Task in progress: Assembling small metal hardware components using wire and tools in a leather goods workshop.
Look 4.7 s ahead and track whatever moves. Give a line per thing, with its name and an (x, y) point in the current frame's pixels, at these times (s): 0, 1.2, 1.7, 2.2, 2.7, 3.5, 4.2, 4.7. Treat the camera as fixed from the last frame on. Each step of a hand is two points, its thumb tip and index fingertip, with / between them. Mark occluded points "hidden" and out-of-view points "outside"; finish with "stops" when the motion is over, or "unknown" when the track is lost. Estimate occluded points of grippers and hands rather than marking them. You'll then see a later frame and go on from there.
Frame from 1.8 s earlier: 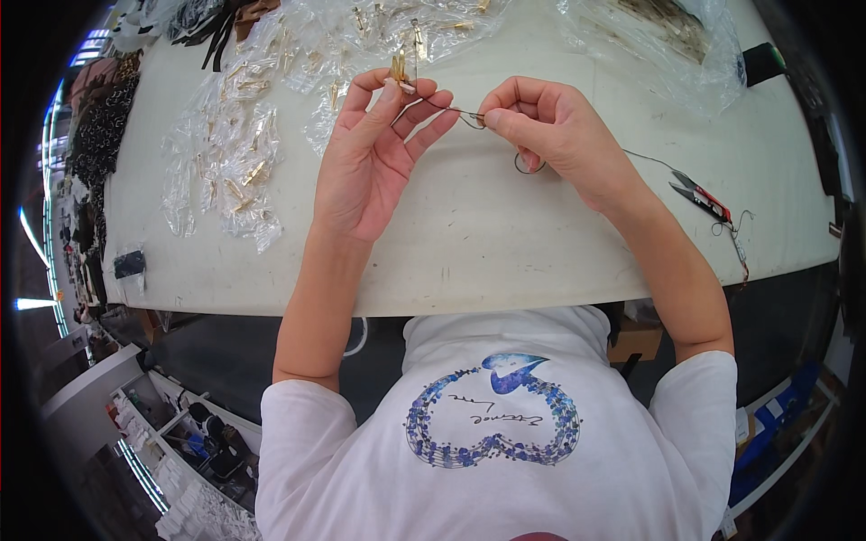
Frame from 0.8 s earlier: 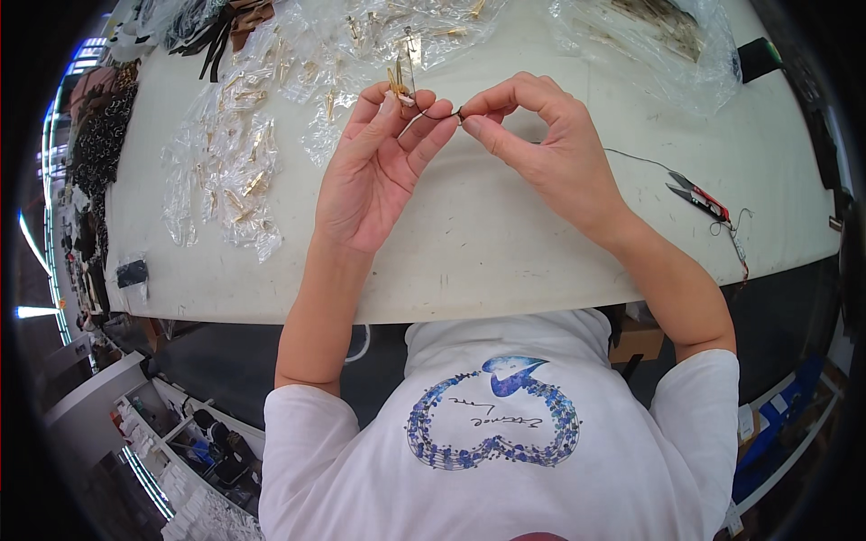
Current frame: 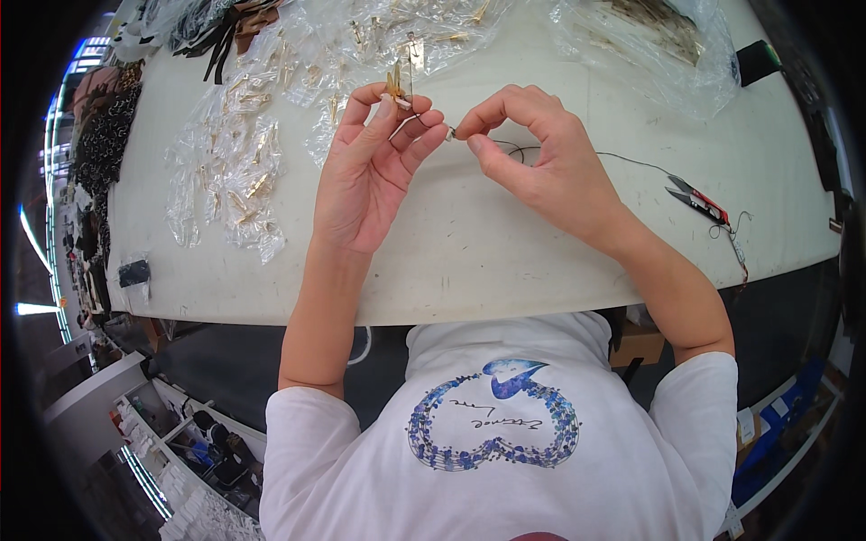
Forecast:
gold metal hardware ornament: (398, 81) (405, 85) (404, 85) (412, 82) (402, 77) (408, 78) (414, 75) (483, 79)
long thin dark cord: (522, 151) (540, 147) (536, 145) (518, 147) (520, 148) (521, 148) (545, 151) (523, 160)
left hand: (377, 105)/(387, 91) (389, 111)/(403, 92) (385, 111)/(397, 93) (389, 104)/(398, 93) (380, 103)/(391, 88) (389, 105)/(401, 92) (388, 96)/(400, 83) (459, 96)/(478, 91)
right hand: (481, 148)/(478, 140) (484, 126)/(472, 117) (490, 128)/(491, 123) (483, 156)/(488, 151) (479, 158)/(475, 156) (479, 158)/(480, 154) (495, 143)/(493, 137) (525, 121)/(523, 122)

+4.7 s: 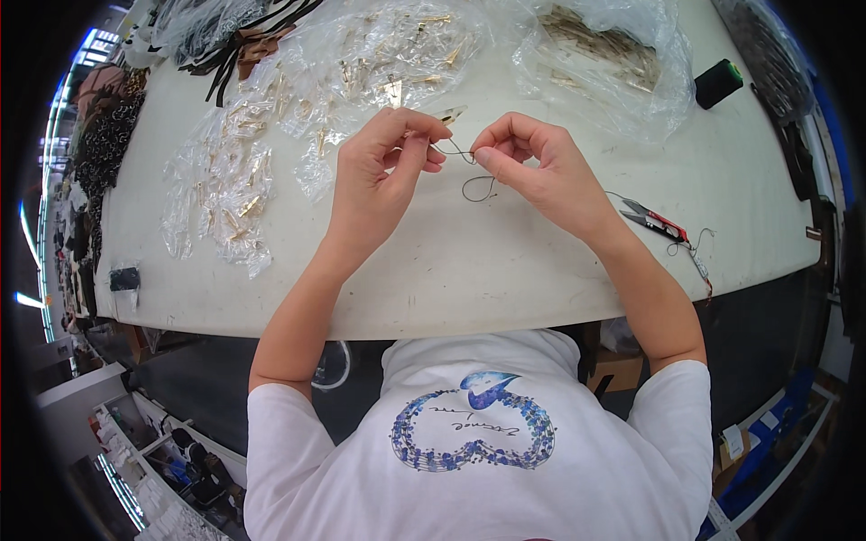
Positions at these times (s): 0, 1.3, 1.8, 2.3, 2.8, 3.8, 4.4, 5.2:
gold metal hardware ornament: (445, 119) (449, 149) (455, 158) (463, 164) (453, 154) (433, 135) (446, 144) (452, 153)
long thin dark cord: (479, 189) (491, 176) (472, 171) (481, 186) (476, 188) (478, 183) (492, 180) (513, 174)
left hand: (424, 134)/(441, 129) (448, 175)/(451, 167) (446, 177)/(448, 174) (454, 178)/(462, 178) unknown
right hand: (481, 155)/(481, 156) (470, 180)/(479, 171) (477, 164)/(482, 168) (488, 151)/(492, 156) (489, 152)/(496, 160) (485, 149)/(491, 162) (497, 134)/(491, 148) (484, 165)/(484, 158)

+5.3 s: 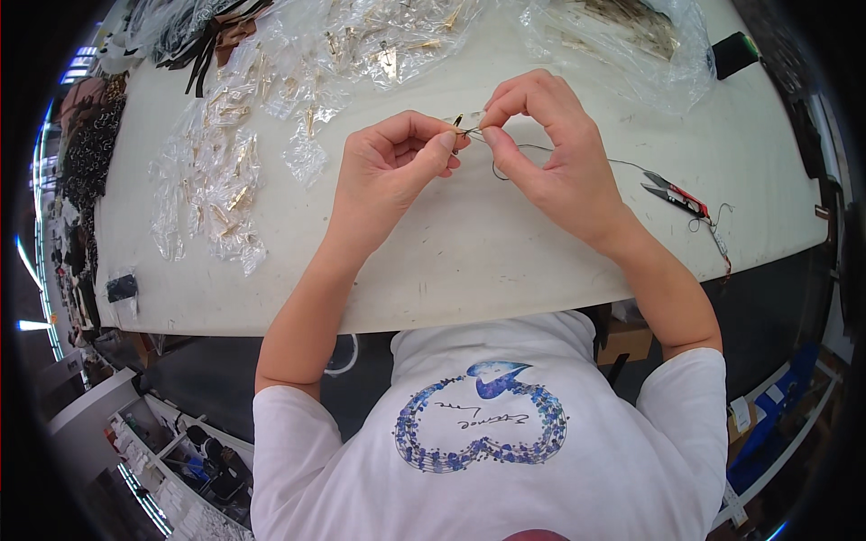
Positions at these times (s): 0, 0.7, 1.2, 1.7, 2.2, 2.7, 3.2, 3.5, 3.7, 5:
gold metal hardware ornament: (459, 123) (463, 121) (471, 128) (466, 127) (467, 113) (434, 96) (441, 101) (446, 105) (441, 104) (414, 98)
long thin dark cord: (530, 146) (526, 146) (502, 173) (506, 175) (497, 172) (498, 159) (508, 101) (509, 102) (507, 98) (528, 76)
left hand: (449, 136)/(458, 138) (456, 137)/(468, 135) (468, 149)/(470, 146) (459, 147)/(466, 141) (465, 136)/(472, 134) (416, 111)/(433, 112) (437, 134)/(440, 122) (441, 139)/(444, 127) (440, 140)/(444, 130) (406, 112)/(422, 94)
right hand: (497, 136)/(497, 128) (489, 138)/(497, 134) (494, 134)/(500, 133) (504, 126)/(507, 125) (491, 135)/(496, 132) (515, 101)/(495, 106) (519, 107)/(493, 124) (523, 107)/(504, 121) (527, 102)/(509, 116) (565, 82)/(542, 90)

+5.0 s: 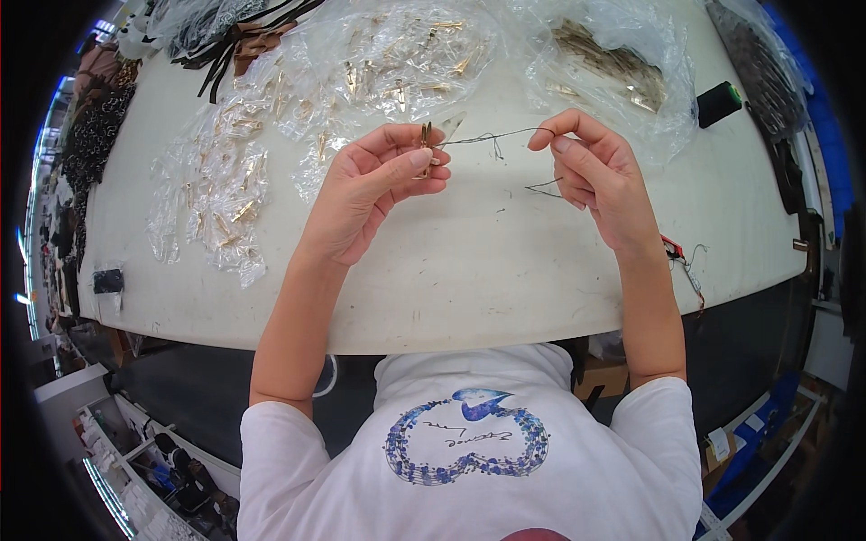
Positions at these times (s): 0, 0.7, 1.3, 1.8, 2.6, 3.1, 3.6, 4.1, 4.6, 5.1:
gold metal hardware ornament: (429, 139) (427, 138) (429, 167) (420, 175) (435, 164) (476, 166) (478, 221) (472, 206) (482, 220) (493, 190)
long thin dark cord: (530, 130) (549, 119) (528, 148) (530, 139) (513, 160) (524, 152) (546, 142) (533, 138) (520, 147) (534, 138)
left hand: (421, 152)/(435, 136) (414, 146)/(431, 139) (445, 162)/(451, 157) (438, 155)/(452, 166) (458, 167)/(461, 133) (494, 176)/(498, 173) (484, 183)/(483, 184) (475, 169)/(482, 175) (492, 186)/(497, 190) (478, 162)/(491, 147)
right hand: (562, 137)/(541, 142) (575, 133)/(568, 134) (554, 160)/(529, 160) (555, 148)/(531, 151) (530, 166)/(514, 174) (538, 157)/(525, 165) (571, 138)/(565, 146) (559, 140)/(542, 148) (540, 154)/(524, 161) (559, 154)/(539, 149)

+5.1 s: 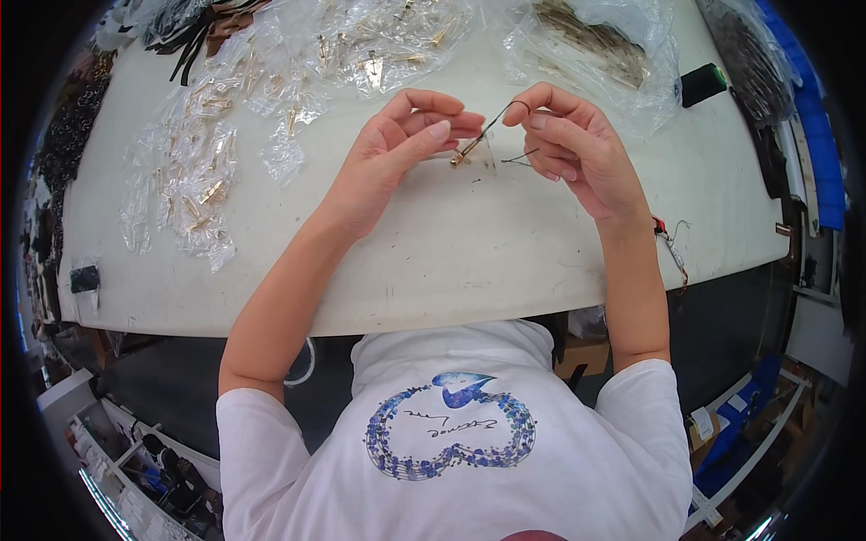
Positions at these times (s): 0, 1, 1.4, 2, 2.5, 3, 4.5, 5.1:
gold metal hardware ornament: (467, 158) (356, 176) (335, 178) (285, 148) (366, 177) (334, 208) (401, 155) (379, 131)
long thin dark cord: (510, 104) (567, 143) (543, 142) (552, 158) (534, 159) (526, 152) (548, 150) (450, 128)
red-handled thread snips: (659, 226) (659, 226) (643, 214) (772, 227) (464, 226) (409, 205) (613, 195) (613, 195)
left hand: (451, 129)/(465, 115) (388, 147)/(383, 167) (361, 132)/(367, 150) (287, 116)/(301, 112) (370, 167)/(380, 180) (361, 194)/(371, 204) (398, 154)/(417, 147) (371, 137)/(388, 130)
right hand: (537, 121)/(516, 116) (664, 149)/(663, 139) (642, 212)/(641, 199) (782, 223)/(777, 209) (471, 202)/(442, 227) (411, 174)/(388, 211) (443, 153)/(453, 149) (506, 81)/(499, 89)

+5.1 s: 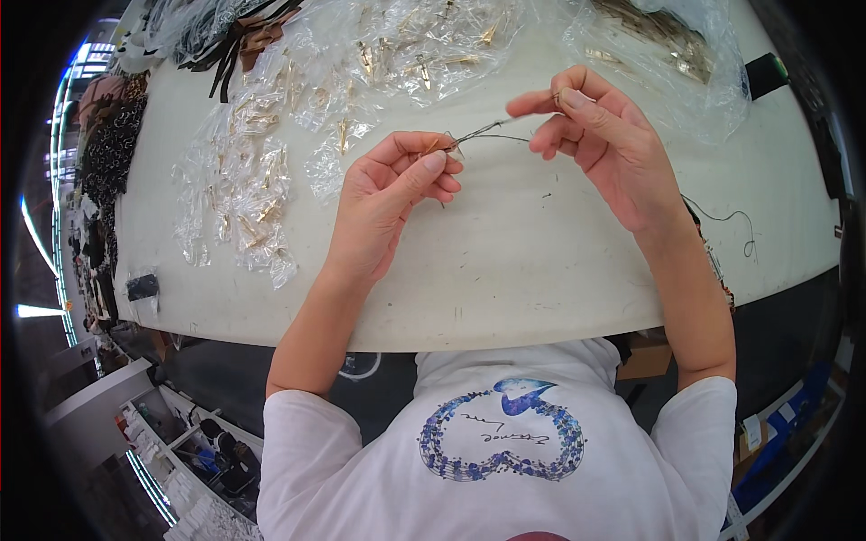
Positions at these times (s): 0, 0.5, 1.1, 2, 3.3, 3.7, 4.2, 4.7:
gold metal hardware ornament: (438, 146) (425, 151) (436, 153) (404, 139) (446, 190) (464, 202) (461, 191) (438, 163)
long thin dark cord: (514, 138) (561, 146) (648, 162) stops
red-handled thread snips: (690, 219) (690, 219) (690, 219) (675, 202) (541, 234) (546, 216) (641, 241) hidden
left hand: (430, 154)/(448, 143) (435, 159)/(444, 137) (417, 157)/(429, 135) (388, 143)/(405, 121) (452, 199)/(453, 180) (471, 211)/(472, 196) (448, 186)/(452, 176) (423, 155)/(426, 145)
right hand: (571, 87)/(565, 96) (582, 89)/(583, 84) (508, 168)/(509, 172) (671, 213)/(674, 193) (518, 242)/(531, 232) (521, 222)/(536, 218) (612, 196)/(619, 177) (469, 187)/(465, 176)

